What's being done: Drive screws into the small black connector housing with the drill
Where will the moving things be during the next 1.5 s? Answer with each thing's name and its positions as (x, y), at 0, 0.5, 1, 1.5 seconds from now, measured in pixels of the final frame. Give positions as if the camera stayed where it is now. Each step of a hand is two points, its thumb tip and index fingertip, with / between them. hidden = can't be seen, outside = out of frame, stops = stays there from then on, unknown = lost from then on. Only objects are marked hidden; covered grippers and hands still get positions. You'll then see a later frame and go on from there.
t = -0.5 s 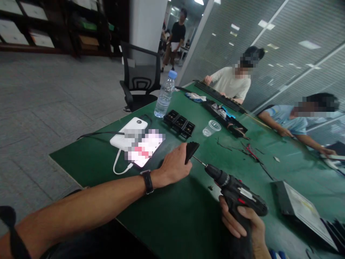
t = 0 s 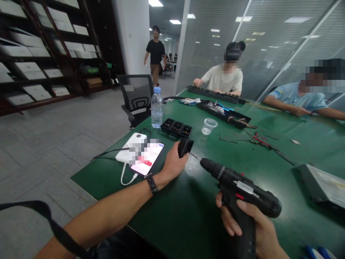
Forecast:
black cordless drill: (239, 191) (242, 202) (246, 204) (246, 209)
right hand: (237, 202)/(220, 204) (233, 211)/(218, 214) (233, 212)/(220, 218) (232, 215)/(222, 222)

